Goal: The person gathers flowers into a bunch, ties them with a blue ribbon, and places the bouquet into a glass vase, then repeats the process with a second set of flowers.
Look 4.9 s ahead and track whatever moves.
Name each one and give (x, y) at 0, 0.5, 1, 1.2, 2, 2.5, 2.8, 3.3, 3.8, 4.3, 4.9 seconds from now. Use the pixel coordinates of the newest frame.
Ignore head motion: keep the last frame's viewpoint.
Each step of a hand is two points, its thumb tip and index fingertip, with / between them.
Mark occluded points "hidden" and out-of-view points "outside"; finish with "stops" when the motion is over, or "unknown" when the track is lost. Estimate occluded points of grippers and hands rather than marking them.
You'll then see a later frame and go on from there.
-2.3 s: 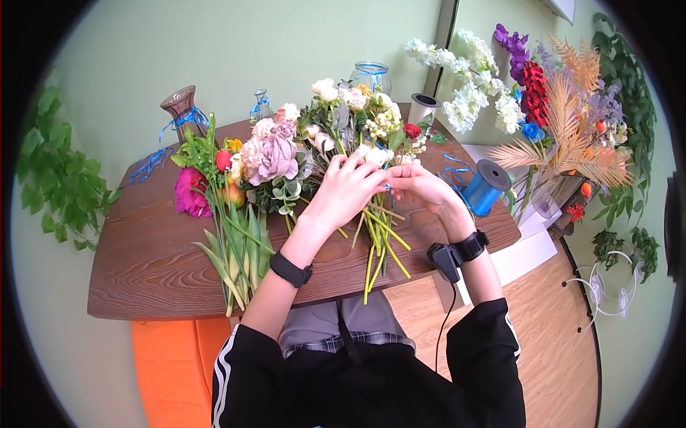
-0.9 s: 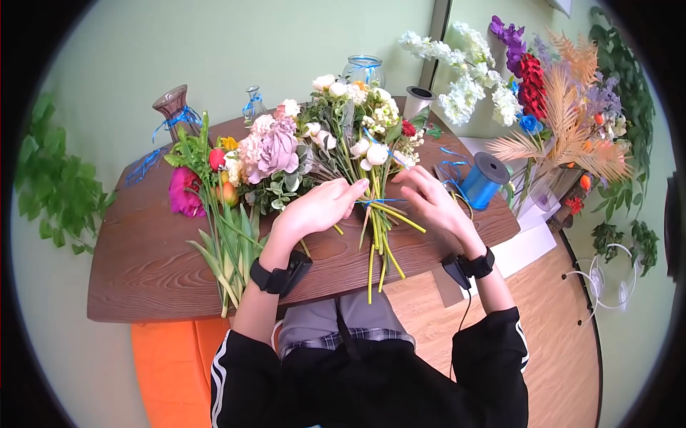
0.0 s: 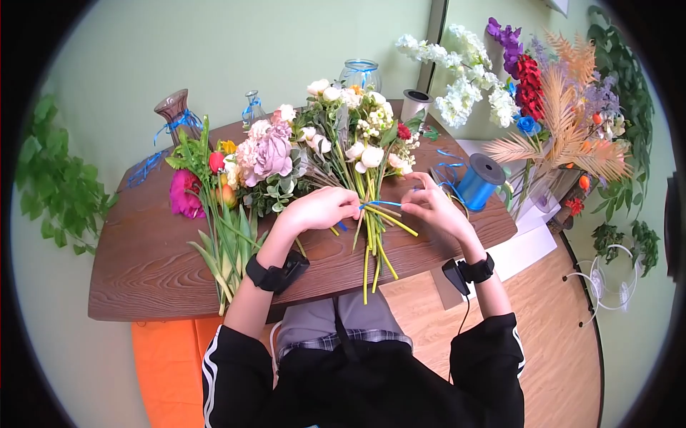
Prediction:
blue ribbon piece: (373, 203) (369, 206) (373, 197) (372, 197) (374, 194) (378, 198) (374, 196) (368, 206) (369, 208) (367, 209) (359, 216)
left hand: (357, 210)/(353, 216) (376, 191)/(380, 196) (372, 194)/(373, 193) (373, 194)/(370, 187) (372, 196)/(362, 182) (375, 202)/(370, 189) (378, 212)/(363, 206) (349, 216)/(343, 215) (344, 221)/(339, 219) (343, 199)/(334, 214) (353, 178)/(355, 175)
right hand: (406, 208)/(406, 204) (401, 184)/(391, 180) (388, 192)/(383, 185) (386, 193)/(383, 187) (376, 189)/(374, 185) (381, 205)/(383, 202) (379, 200)/(377, 205) (390, 194)/(383, 186) (395, 205)/(393, 199) (421, 170)/(419, 163) (353, 207)/(350, 192)

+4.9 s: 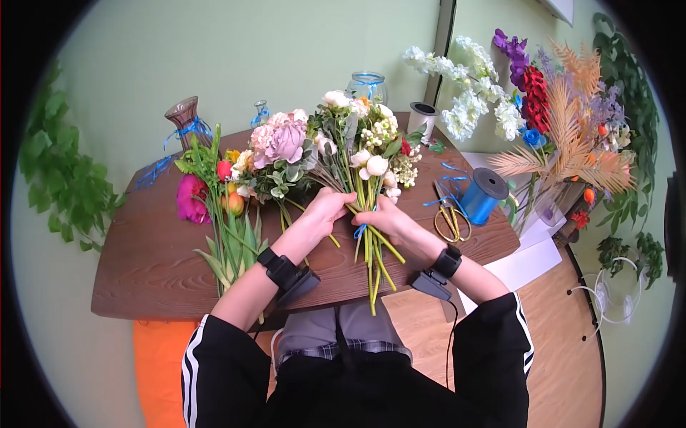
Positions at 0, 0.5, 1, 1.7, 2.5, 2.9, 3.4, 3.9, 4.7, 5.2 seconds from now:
large pastel mixed flower bouquet: (334, 152) (318, 108) (324, 27) outside (346, 10) (354, 21) (350, 14) (344, 18) (361, 51) (359, 48)
blue ribbon piece: (361, 228) (367, 227) (382, 153) (374, 86) (369, 50) (375, 63) hidden hidden hidden hidden
left hand: (356, 191)/(358, 188) (335, 151)/(355, 151) (371, 55)/(376, 49) (351, 16)/(347, 13) (354, 36)/(348, 32) (363, 59)/(355, 52) (366, 49)/(356, 39) (372, 50)/(362, 36) (352, 89)/(342, 67) (294, 134)/(295, 117)
right hand: (355, 220)/(353, 204) (359, 207)/(362, 169) (366, 119)/(373, 101) (355, 30)/(361, 26) (349, 51)/(352, 49) (359, 71)/(358, 67) (359, 59)/(361, 45) (356, 73)/(353, 65) (376, 78)/(377, 70) (336, 141)/(354, 145)

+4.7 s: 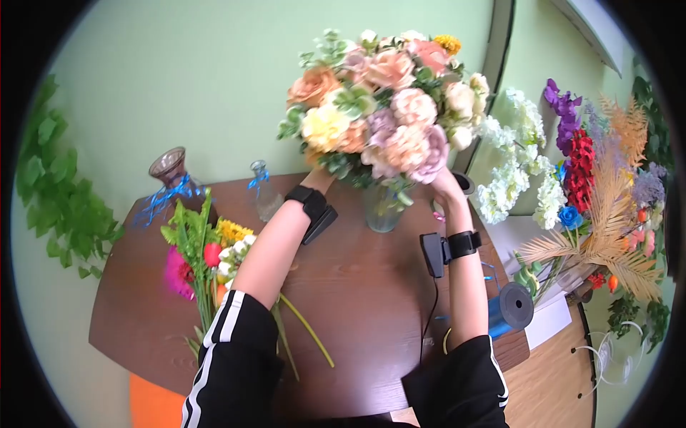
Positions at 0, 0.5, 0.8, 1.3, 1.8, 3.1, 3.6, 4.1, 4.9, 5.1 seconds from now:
small white flower bunch: (238, 262) (238, 262) (259, 271) (269, 251) (263, 263) (236, 245) (252, 261) (206, 214) (243, 207) (230, 227)
left hand: (372, 165)/(362, 128) (283, 256)/(291, 213) (191, 307)/(207, 254) (202, 319)/(217, 275) (205, 300)/(218, 269) (262, 276)/(270, 258) (253, 304)/(258, 290) (267, 285)/(257, 301) (226, 295)/(242, 292) (221, 295)/(242, 288)
right hand: (405, 159)/(407, 141) (342, 253)/(365, 250) (262, 316)/(292, 307) (280, 280)/(284, 279) (286, 305)/(305, 299) (265, 291)/(244, 259) (269, 314)/(258, 294) (318, 333)/(327, 304) (456, 287)/(462, 295) (459, 284)/(464, 290)

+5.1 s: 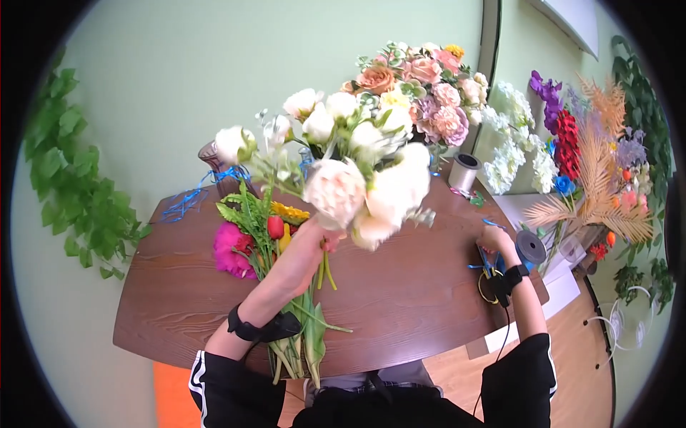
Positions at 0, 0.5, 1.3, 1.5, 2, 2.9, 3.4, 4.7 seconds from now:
small white flower bunch: (332, 171) (317, 212) (320, 215) (314, 221) (304, 212) (343, 228) (362, 198) (364, 242)
blue ribbon piece: (483, 262) (482, 263) (409, 205) (385, 218) (350, 296) (343, 316) (352, 267) (377, 266)
left hand: (332, 220)/(344, 217) (333, 230)/(349, 241) (358, 230)/(363, 246) (358, 237)/(363, 249) (350, 245)/(352, 248) (365, 276)/(369, 257) (336, 263)/(339, 267) (381, 267)/(379, 279)
right hand: (480, 242)/(485, 247) (481, 234)/(484, 237) (416, 200)/(411, 200) (374, 215)/(367, 213) (358, 250)/(355, 240) (372, 270)/(367, 267) (377, 264)/(364, 268) (389, 289)/(389, 291)

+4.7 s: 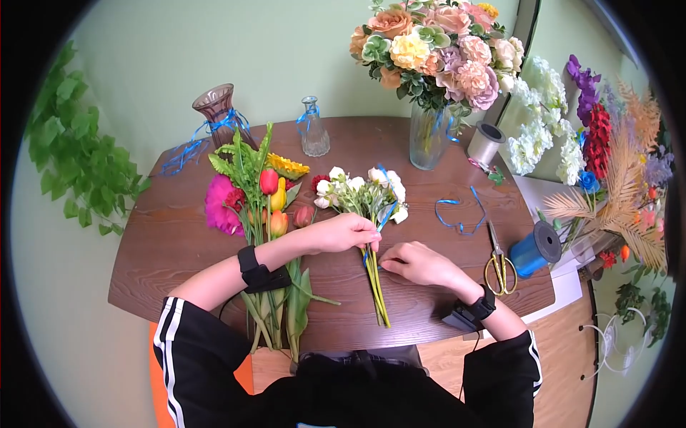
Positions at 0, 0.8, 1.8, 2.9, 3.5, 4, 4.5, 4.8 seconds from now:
small white flower bunch: (362, 205) (362, 205) (362, 205) (362, 205) (362, 205) (362, 205) (365, 197) (363, 191)
blue ribbon piece: (375, 235) (381, 229) (382, 250) (365, 252) (368, 255) (363, 256) (377, 226) (376, 215)
left hand: (379, 237)/(376, 251) (374, 239)/(376, 245) (377, 244)/(373, 240) (330, 252)/(325, 250) (361, 264)/(355, 254) (348, 256)/(342, 255) (371, 226)/(373, 233) (366, 207)/(374, 214)
right hand: (386, 263)/(386, 265) (403, 235)/(394, 233) (390, 253)/(384, 255) (412, 252)/(406, 251) (380, 259)/(379, 252) (383, 255)/(383, 257) (392, 220)/(383, 221) (401, 209)/(393, 206)

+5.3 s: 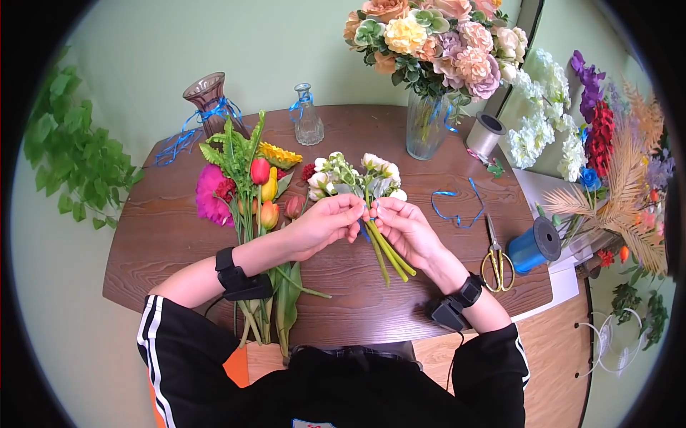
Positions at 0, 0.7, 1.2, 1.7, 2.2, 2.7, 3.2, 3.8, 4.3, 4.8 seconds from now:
blue ribbon piece: (367, 216) (372, 207) (371, 210) (371, 219) (374, 224) (369, 213) (377, 228) (377, 237) (378, 242) (375, 244)
left hand: (361, 208)/(367, 214) (362, 212)/(371, 209) (363, 213)/(352, 203) (367, 228)/(356, 213) (368, 230)/(360, 216) (363, 214)/(351, 205) (367, 230)/(357, 217) (370, 238)/(360, 225) (370, 240)/(358, 230) (365, 239)/(361, 230)
right hand: (382, 208)/(374, 204) (385, 209)/(377, 200) (380, 214)/(374, 212) (379, 220)/(380, 215) (378, 223)/(375, 219) (377, 225)/(372, 220) (378, 219)/(374, 215) (383, 235)/(382, 230) (381, 237)/(381, 234) (377, 242)/(376, 245)

